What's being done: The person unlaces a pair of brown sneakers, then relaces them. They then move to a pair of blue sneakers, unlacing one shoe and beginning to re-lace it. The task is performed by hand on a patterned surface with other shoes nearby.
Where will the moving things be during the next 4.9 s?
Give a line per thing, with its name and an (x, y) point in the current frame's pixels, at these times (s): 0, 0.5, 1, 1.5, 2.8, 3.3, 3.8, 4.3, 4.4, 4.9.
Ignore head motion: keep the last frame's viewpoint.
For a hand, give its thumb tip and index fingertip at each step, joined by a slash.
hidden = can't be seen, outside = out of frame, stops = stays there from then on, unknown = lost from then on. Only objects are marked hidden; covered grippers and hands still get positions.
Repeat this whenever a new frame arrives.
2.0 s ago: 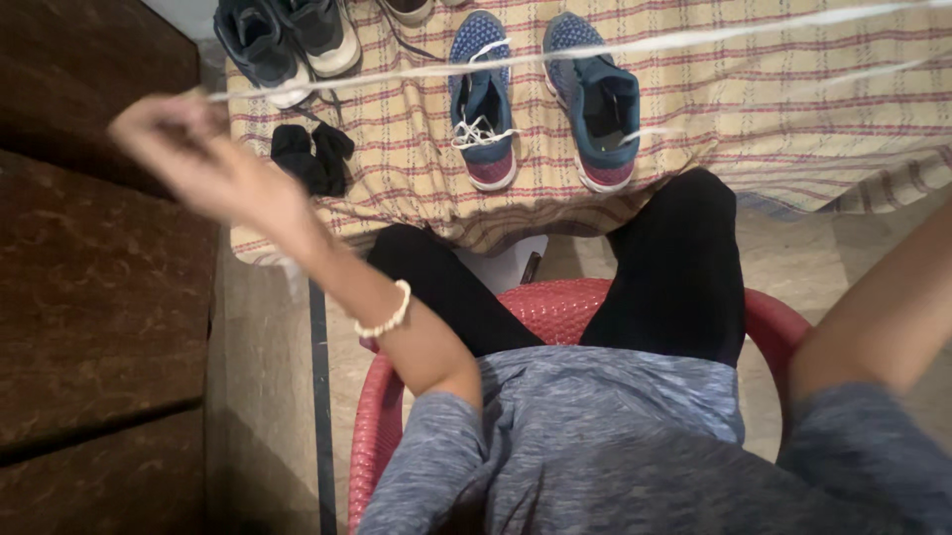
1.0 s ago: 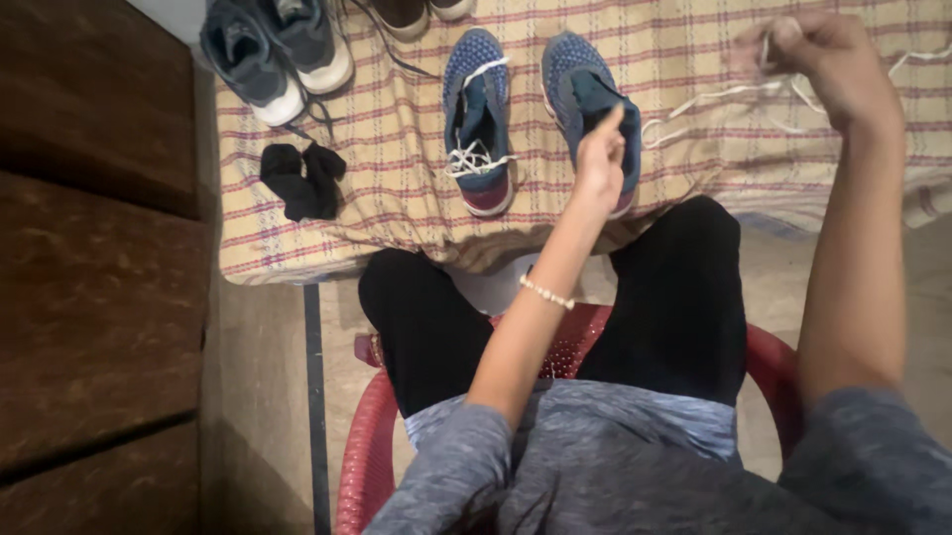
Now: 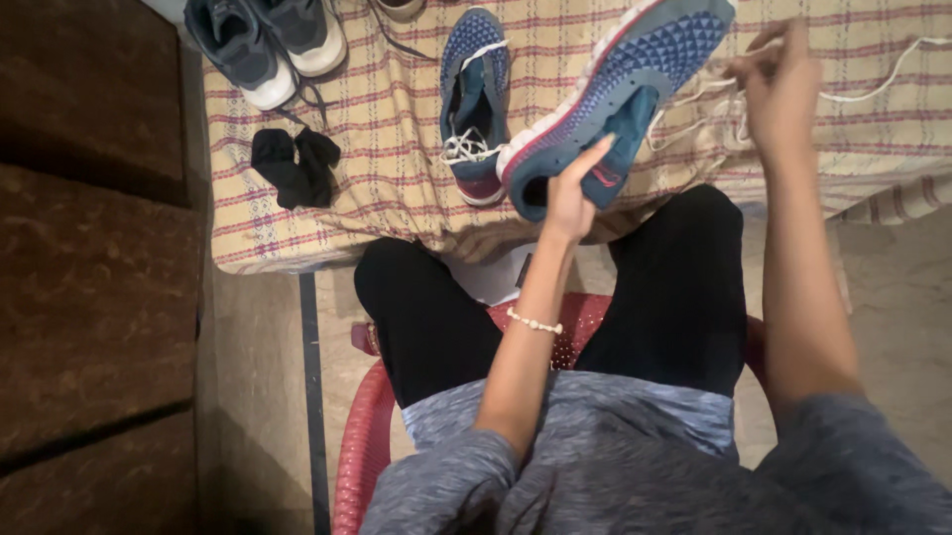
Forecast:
blue sneaker with pink heel: (613, 107) (597, 120) (588, 134) (579, 141) (574, 157) stops
white shoelace: (818, 95) (851, 114) (801, 103) (788, 90) (778, 83) (775, 80) (774, 85) (769, 81) (770, 83) (752, 84)
left hand: (601, 146)/(611, 132) (599, 144)/(609, 126) (606, 156)/(608, 140) (605, 160)/(602, 145) (608, 158)/(608, 154) (612, 145)/(601, 140) (612, 150)/(595, 149) (596, 150)/(585, 145) (586, 153)/(575, 144) (583, 162)/(585, 152)
right hand: (742, 68)/(758, 52) (731, 59)/(734, 47) (651, 103)/(664, 70) (628, 108)/(654, 77) (641, 129)/(630, 116) (630, 139)/(617, 121) (618, 151)/(619, 111) (613, 137)/(623, 121) (609, 143)/(618, 133) (597, 138)/(607, 140)

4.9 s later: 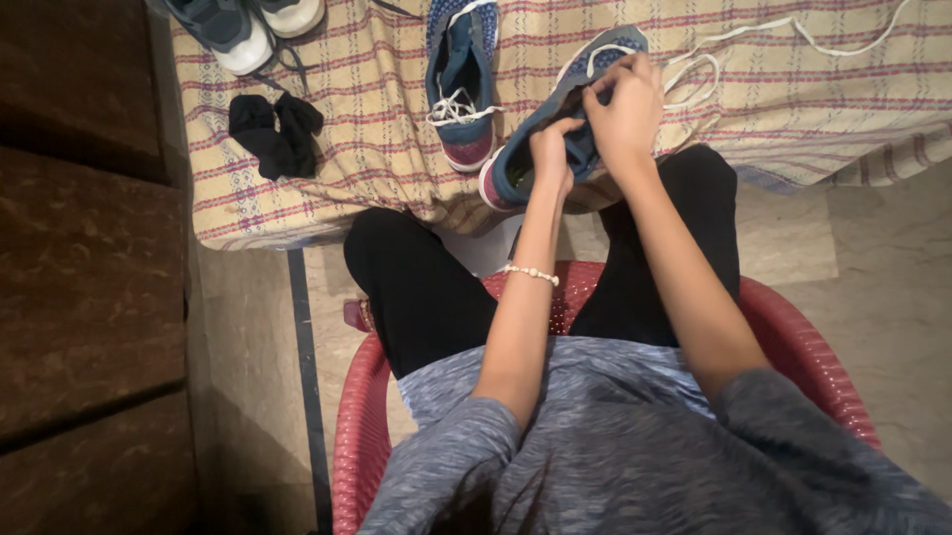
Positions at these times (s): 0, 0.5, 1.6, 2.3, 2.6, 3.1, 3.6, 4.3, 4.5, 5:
blue sneaker with pink heel: (562, 119) (561, 116) (551, 108) (549, 105) (562, 116) stops
white shoelace: (751, 28) (675, 82) (674, 55) (696, 36) (700, 37) (695, 43) (710, 27) stops
left hand: (576, 123)/(578, 113) (561, 117)/(567, 110) (576, 109)/(533, 83) (589, 105)/(580, 91) (591, 117)/(593, 107) (601, 118)/(598, 107) (600, 119)/(596, 108) (600, 121)/(597, 109) (601, 116)/(598, 108) (590, 117)/(604, 116)
right hand: (590, 94)/(601, 96) (583, 244)/(590, 237) (852, 26)/outside (776, 69)/(791, 82) (810, 31)/(832, 19) (772, 5)/(779, 2) (629, 110)/(626, 104) (619, 111)/(625, 103) (618, 113)/(624, 105) (618, 120)/(613, 99)

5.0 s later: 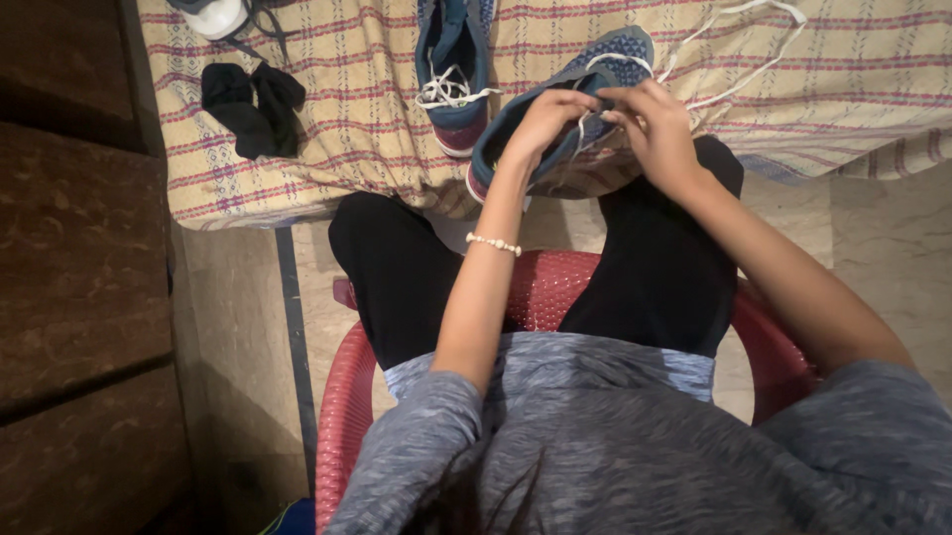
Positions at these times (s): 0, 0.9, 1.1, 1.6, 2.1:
blue sneaker with pink heel: (559, 113) (555, 109) (551, 94) stops
white shoelace: (711, 21) (708, 16) (707, 16) (714, 12) (689, 18)
left hand: (584, 109)/(598, 108) (587, 109)/(591, 106) (576, 98)/(581, 92) (568, 96)/(560, 91) (557, 92)/(546, 88)
right hand: (610, 116)/(606, 94) (627, 96)/(602, 84) (615, 78)/(600, 69) (619, 67)/(603, 62) (589, 61)/(578, 35)

